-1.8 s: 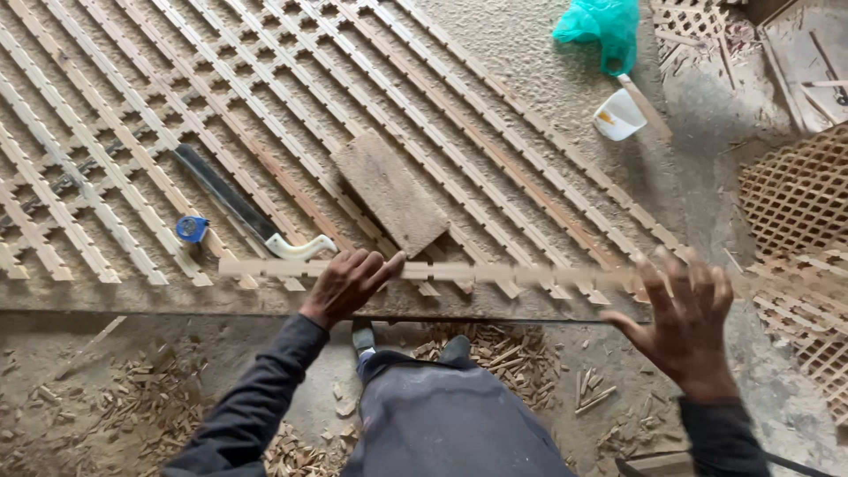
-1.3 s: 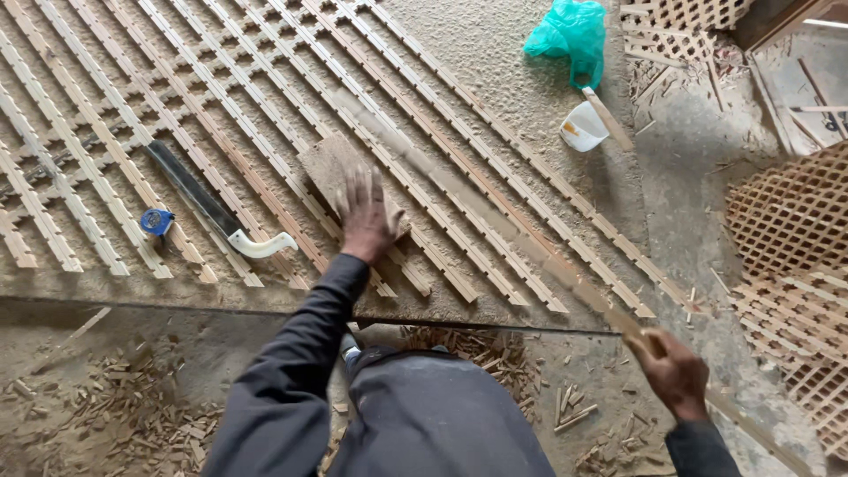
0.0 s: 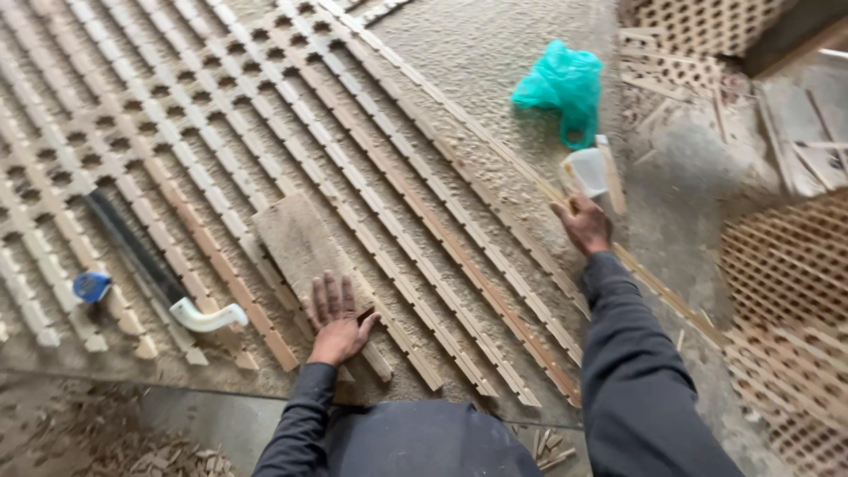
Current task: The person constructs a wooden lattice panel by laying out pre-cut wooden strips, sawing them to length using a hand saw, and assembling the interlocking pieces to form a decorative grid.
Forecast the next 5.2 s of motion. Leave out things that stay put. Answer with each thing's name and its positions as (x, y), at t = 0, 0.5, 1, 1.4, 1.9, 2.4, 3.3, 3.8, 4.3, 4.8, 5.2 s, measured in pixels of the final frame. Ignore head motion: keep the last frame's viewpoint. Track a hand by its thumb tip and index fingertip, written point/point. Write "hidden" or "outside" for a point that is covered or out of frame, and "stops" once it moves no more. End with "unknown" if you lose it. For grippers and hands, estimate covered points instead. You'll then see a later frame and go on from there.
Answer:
long notched wooden strip: (517, 166) (540, 185) (541, 194) (507, 164) (515, 182) (532, 189) (558, 206) (514, 180) (537, 215) (551, 204) (63, 444)
left hand: (379, 314)/(346, 277) (379, 315)/(346, 276) (380, 314)/(348, 274) (376, 317)/(357, 317) (375, 320)/(337, 279) (373, 321)/(335, 279) (376, 318)/(335, 275) (370, 319)/(338, 281) (366, 390)/(320, 350) (345, 423)/(304, 379) (417, 475)/(397, 432)
right hand: (553, 206)/(566, 210) (564, 220)/(576, 225) (557, 223)/(572, 225) (561, 236)/(564, 233) (547, 235)/(574, 230) (561, 238)/(587, 241) (624, 406)/(632, 416) (680, 366)/(697, 349) (673, 397)/(686, 391) (668, 359)/(682, 357) (438, 427)/(457, 421)

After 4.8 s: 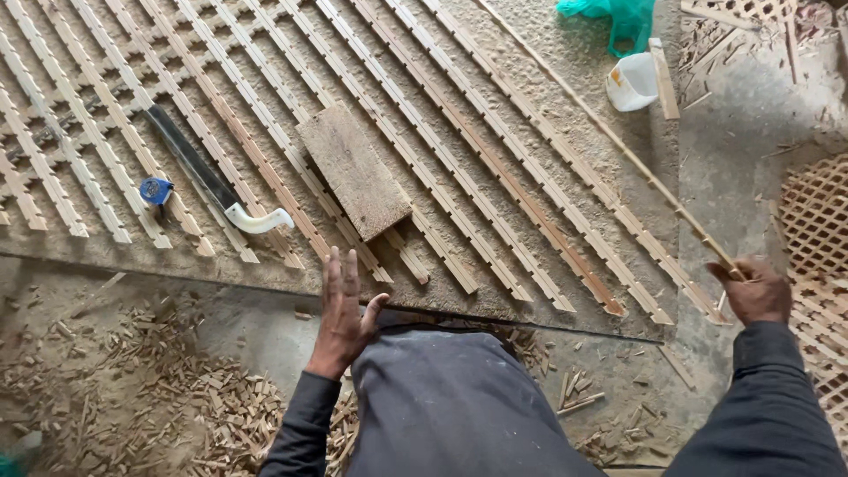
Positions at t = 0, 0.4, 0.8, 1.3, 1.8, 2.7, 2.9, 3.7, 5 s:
long notched wooden strip: (590, 115) (150, 291) (356, 306) (234, 265) (260, 274) (379, 225) (376, 228) (381, 214) (162, 394)
hand saw with white handle: (209, 182) (209, 182) (209, 182) (208, 181) (350, 118) (346, 239) (355, 228) (353, 241) (368, 236)
left hand: (385, 299)/(348, 252) (452, 326)/(434, 290) (342, 316)/(344, 334) (216, 275)/(232, 310) (235, 285)/(245, 315) (352, 229)/(353, 253) (351, 228)/(354, 250) (347, 221)/(349, 235) (362, 206)/(355, 223)
right hand: (707, 266)/(722, 266) (471, 306)/(489, 303) (323, 252)/(340, 275) (268, 227)/(264, 221) (355, 176)/(382, 173) (352, 301)/(339, 301) (355, 300)/(362, 279) (351, 315)/(360, 289) (362, 300)/(371, 280)

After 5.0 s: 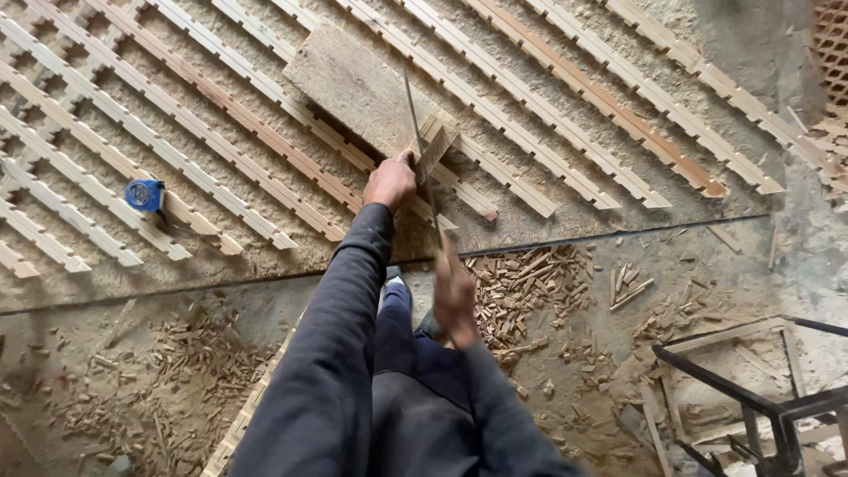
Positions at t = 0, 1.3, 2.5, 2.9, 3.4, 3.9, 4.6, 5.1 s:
long notched wooden strip: (252, 408) (217, 426) (406, 138) (406, 131) (414, 129) (214, 447) (412, 127) (171, 444)
hand saw with white handle: (427, 179) (434, 210) (424, 164) (431, 191) (437, 168) (417, 134) (467, 263) (361, 136)
left hand: (410, 144)/(400, 169) (406, 176)/(410, 167) (400, 154)/(409, 139) (399, 137)/(400, 147) (402, 140)/(403, 144) (391, 151)/(402, 132) (406, 124)/(409, 141) (328, 239)/(330, 275)
right hand: (444, 256)/(441, 230) (445, 319)/(458, 306) (439, 257)/(445, 225) (448, 296)/(454, 268) (456, 269)/(460, 238) (432, 211)/(437, 181) (490, 368)/(493, 336) (373, 217)/(368, 187)

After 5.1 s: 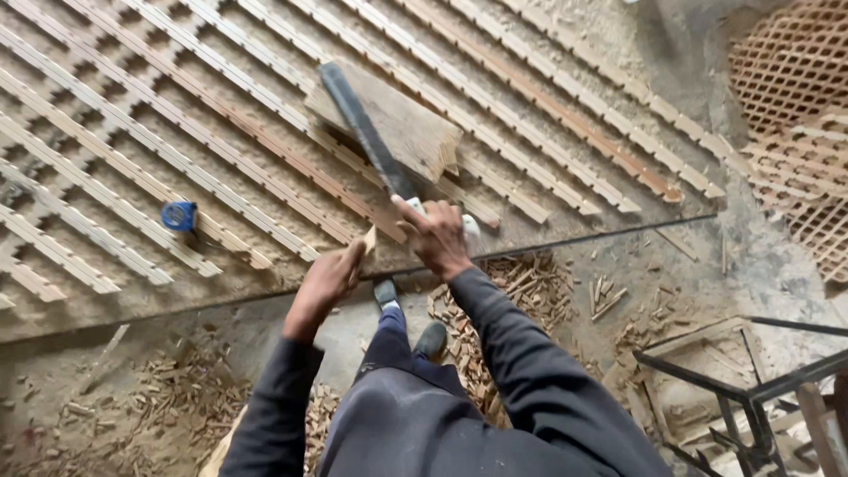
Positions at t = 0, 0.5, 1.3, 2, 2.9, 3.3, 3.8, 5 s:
long notched wooden strip: (228, 440) (115, 326) outside outside outside outside outside outside
hand saw with white handle: (382, 159) (339, 155) stops
left hand: (366, 244)/(363, 279) (367, 271)/(347, 289) (549, 243)/(573, 217) (477, 220)/(467, 198) (459, 204)/(453, 184) (455, 201)/(451, 185) (463, 199)/(456, 180) (454, 120)/(393, 115)
right hand: (398, 227)/(394, 201) (461, 136)/(484, 165) (641, 108)/(642, 79) (658, 80)/(658, 54) (668, 95)/(660, 69) (662, 97)/(662, 68) (692, 136)/(728, 129) (735, 111)/(768, 113)

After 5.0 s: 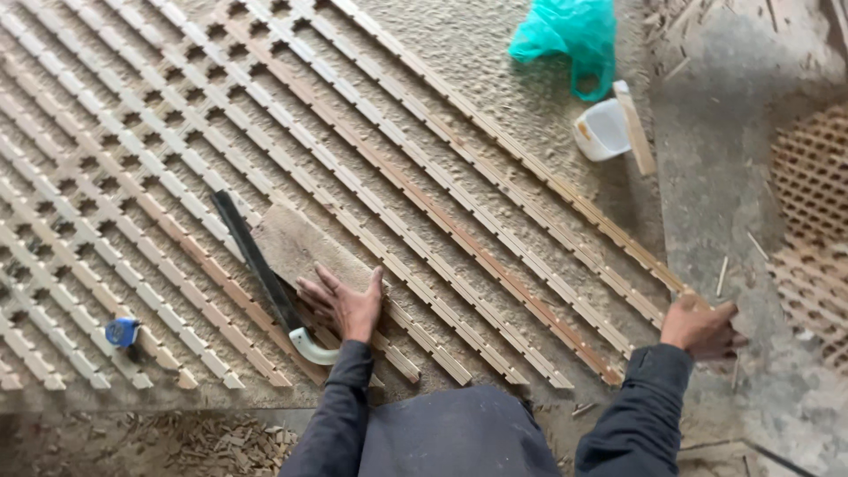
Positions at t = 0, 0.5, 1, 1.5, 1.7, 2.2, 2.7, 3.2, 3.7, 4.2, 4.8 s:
long notched wooden strip: (510, 148) (205, 10) stops
flat wooden block: (311, 258) (312, 251) (366, 77) outside outside outside outside outside outside outside (377, 136)
left hand: (380, 272)/(318, 265) (369, 276)/(292, 256) (352, 220)/(307, 198) (359, 220)/(306, 198) (357, 218)/(306, 195) (355, 216)/(303, 193) (355, 215)/(306, 192) (356, 217)/(307, 193) (355, 218)/(308, 194) (356, 218)/(307, 194) (359, 224)/(311, 198)
right hand: (688, 294)/(723, 307) (393, 279)/(406, 238) (374, 103)/(378, 49) outside outside outside outside outside outside outside (374, 136)/(393, 89)

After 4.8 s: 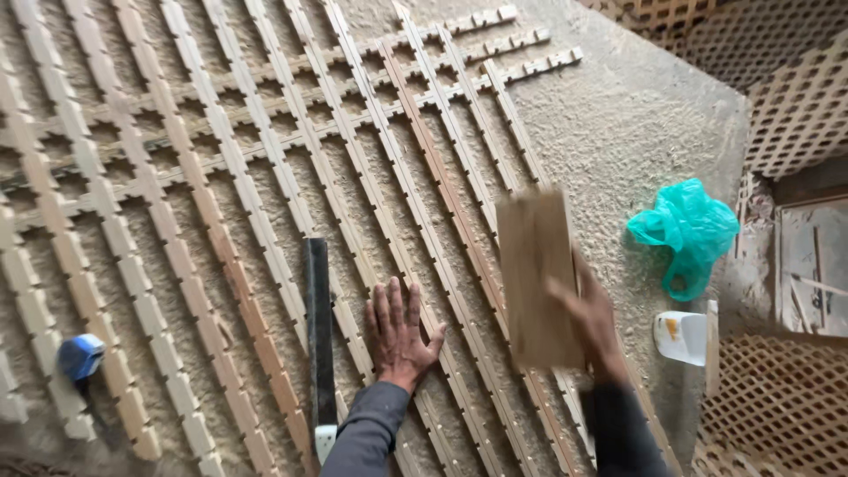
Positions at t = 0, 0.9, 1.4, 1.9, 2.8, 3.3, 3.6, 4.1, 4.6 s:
hand saw with white handle: (322, 371) (320, 370) (321, 377) (321, 377) (321, 377) (321, 377) (321, 377) (317, 358) (275, 403)
flat wooden block: (543, 278) outside (455, 460) (455, 440) (455, 471) (455, 471) (446, 450) outside outside
left hand: (444, 326)/(414, 283) outside (224, 377)/(222, 361) (255, 311)/(260, 308) (237, 297)/(242, 296) outside outside (348, 462)/(366, 446) outside
right hand: (549, 284)/(574, 240) outside (464, 471)/(484, 446) (443, 476)/(488, 456) outside outside outside/(474, 458) outside outside

